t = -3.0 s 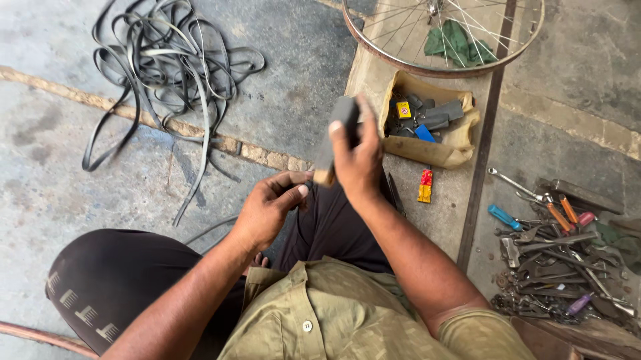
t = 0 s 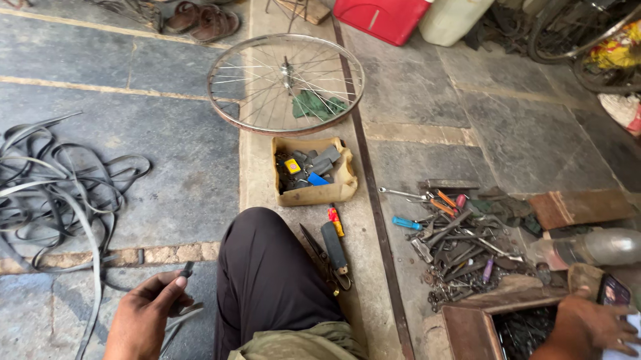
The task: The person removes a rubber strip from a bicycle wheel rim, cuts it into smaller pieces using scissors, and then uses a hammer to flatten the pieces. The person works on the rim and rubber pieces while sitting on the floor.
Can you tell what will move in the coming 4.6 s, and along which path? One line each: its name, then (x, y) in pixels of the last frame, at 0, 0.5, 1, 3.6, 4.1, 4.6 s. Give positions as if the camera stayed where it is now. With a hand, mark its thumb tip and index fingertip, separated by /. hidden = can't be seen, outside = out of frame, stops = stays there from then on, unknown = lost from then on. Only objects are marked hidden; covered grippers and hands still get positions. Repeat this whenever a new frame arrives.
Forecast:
right hand: (586, 282)/outside (579, 279)/(623, 276) (497, 226)/(516, 211) (584, 293)/(620, 303) (547, 252)/(578, 246) (402, 211)/(412, 192)

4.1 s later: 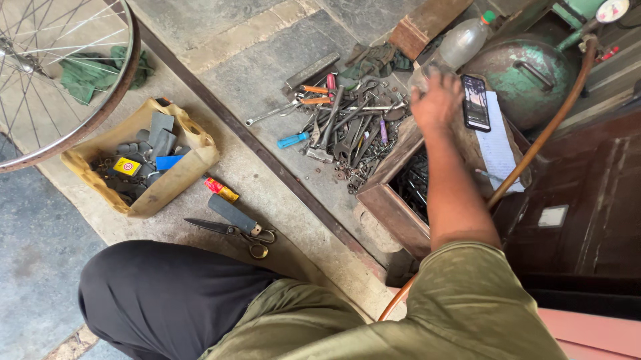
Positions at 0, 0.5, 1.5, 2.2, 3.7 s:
grey sandpaper-covered wooden block: (233, 214) (233, 214) (201, 214) outside outside
right hand: (413, 89)/(433, 67) (267, 140)/(262, 116) (185, 207)/(178, 181) outside (14, 357)/outside

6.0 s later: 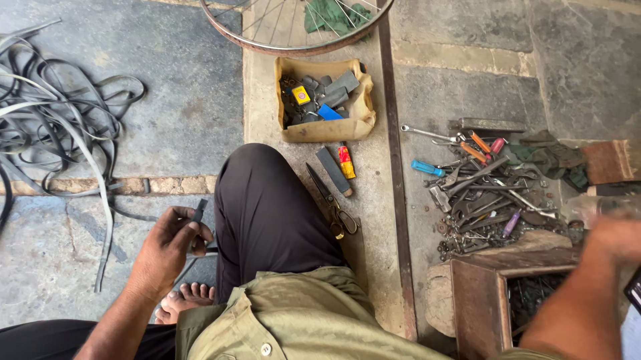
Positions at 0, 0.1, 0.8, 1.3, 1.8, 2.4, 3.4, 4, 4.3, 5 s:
grey sandpaper-covered wooden block: (334, 171) (334, 171) (334, 171) (329, 164) (262, 197) (255, 204) stops
narrow dark rubber strip: (198, 213) (201, 209) (240, 211) (244, 206) (256, 210) (258, 207) (258, 213) (257, 210) (240, 211) (229, 208)
red and yellow glue tube: (346, 161) (346, 161) (345, 151) (341, 169) (305, 203) (301, 192) (271, 204) (638, 246) hidden hidden
left hand: (195, 223)/(199, 219) (198, 219)/(203, 215) (234, 222)/(239, 217) (238, 215)/(241, 212) (247, 219)/(248, 215) (251, 213)/(251, 208) (253, 213)/(251, 223) (247, 216)/(249, 222) (231, 217)/(231, 225) (224, 214)/(222, 222)

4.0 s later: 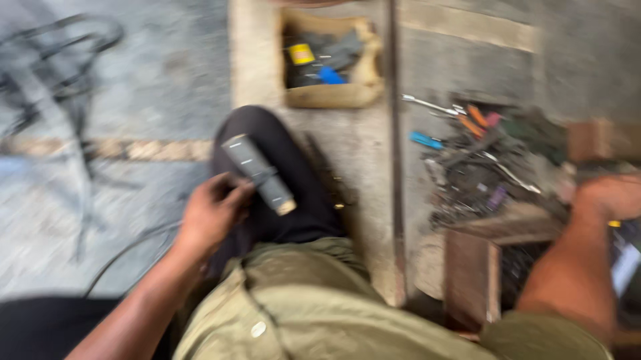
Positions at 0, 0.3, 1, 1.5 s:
narrow dark rubber strip: (258, 180) (238, 180) (225, 176) (232, 172)
left hand: (248, 185)/(250, 192) (229, 186)/(228, 195) (219, 183)/(217, 192) (223, 182)/(228, 189)
right hand: (607, 183)/(616, 181) (625, 240)/outside (589, 205)/(630, 200) (420, 104)/(424, 101)

